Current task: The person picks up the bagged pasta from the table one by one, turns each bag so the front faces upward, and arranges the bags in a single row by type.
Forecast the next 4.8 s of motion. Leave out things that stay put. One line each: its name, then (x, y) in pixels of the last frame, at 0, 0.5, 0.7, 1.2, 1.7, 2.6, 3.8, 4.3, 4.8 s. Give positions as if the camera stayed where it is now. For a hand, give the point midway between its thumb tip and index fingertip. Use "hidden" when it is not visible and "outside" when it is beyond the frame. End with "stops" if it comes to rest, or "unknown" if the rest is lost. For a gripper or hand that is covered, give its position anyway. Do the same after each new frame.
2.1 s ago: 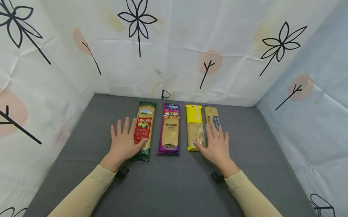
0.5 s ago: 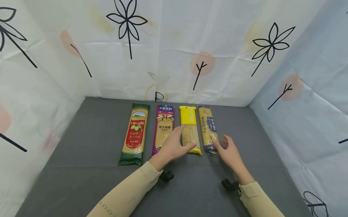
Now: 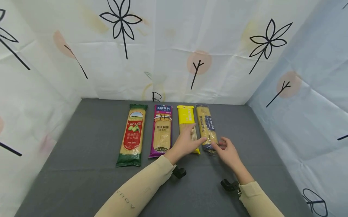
clear and blue spaghetti bag: (207, 127) (207, 127) (207, 126) (208, 126) (208, 126) (204, 127) (207, 128) (212, 127) (217, 124)
left hand: (200, 130) (204, 129) (205, 132) (208, 133) (208, 133) (206, 132) (206, 135) (209, 133) (215, 142)
right hand: (217, 140) (216, 142) (216, 144) (214, 144) (213, 144) (210, 145) (212, 146) (216, 144) (224, 137)

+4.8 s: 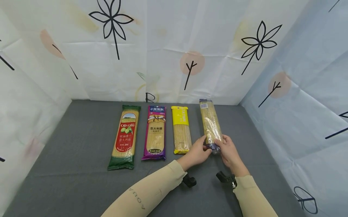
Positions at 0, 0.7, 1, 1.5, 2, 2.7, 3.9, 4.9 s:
left hand: (208, 143) (209, 147) (209, 147) (190, 133) (176, 129) (178, 125) (178, 126) (178, 129)
right hand: (217, 137) (215, 139) (217, 139) (206, 134) (190, 139) (185, 141) stops

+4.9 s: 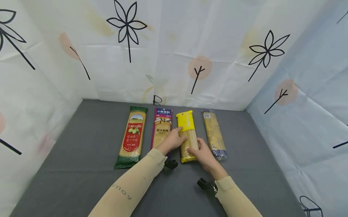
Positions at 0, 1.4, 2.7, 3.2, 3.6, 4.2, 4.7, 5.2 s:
yellow spaghetti bag: (188, 135) (183, 126) (181, 132) (183, 134) (190, 129) (195, 132) stops
left hand: (184, 132) (182, 123) (177, 123) (181, 128) (184, 129) (191, 145) stops
right hand: (189, 144) (189, 142) (184, 147) (186, 148) (192, 143) (196, 144) (196, 146) (196, 147)

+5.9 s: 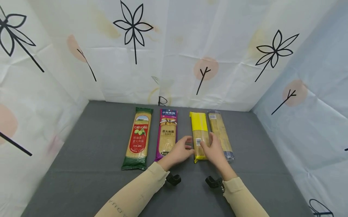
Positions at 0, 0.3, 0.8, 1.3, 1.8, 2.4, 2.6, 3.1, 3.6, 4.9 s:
left hand: (193, 144) (182, 137) (164, 132) (160, 135) (162, 137) (164, 136) (164, 136) (164, 134) (166, 134) (161, 122)
right hand: (205, 137) (197, 133) (185, 135) (175, 142) (173, 145) (172, 146) (171, 146) (170, 145) (170, 145) (167, 143)

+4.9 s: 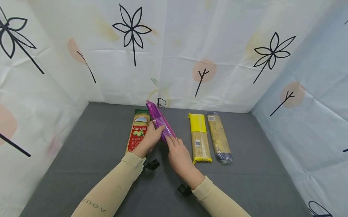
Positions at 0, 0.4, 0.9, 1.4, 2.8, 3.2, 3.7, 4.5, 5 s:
purple spaghetti bag: (164, 129) (164, 131) (165, 135) (167, 137) (176, 139) stops
left hand: (160, 123) (159, 123) (160, 125) (162, 128) (171, 140) (170, 144) (170, 143) unknown
right hand: (166, 144) (169, 140) (176, 145) (174, 149) (179, 145) (180, 144) (179, 142) (180, 142) (178, 139)

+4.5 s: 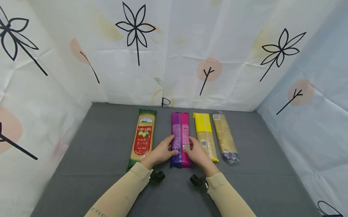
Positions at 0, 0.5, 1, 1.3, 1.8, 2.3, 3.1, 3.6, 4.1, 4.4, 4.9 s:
green and red Olivoila spaghetti bag: (144, 139) (144, 139) (144, 139) (144, 139) (144, 140) (144, 140) (144, 140) (143, 143) (145, 144) (146, 140) (145, 129)
right hand: (185, 143) (184, 139) (165, 139) (157, 141) (149, 146) (147, 149) (145, 149) (143, 149) (144, 146) (145, 143) (144, 142)

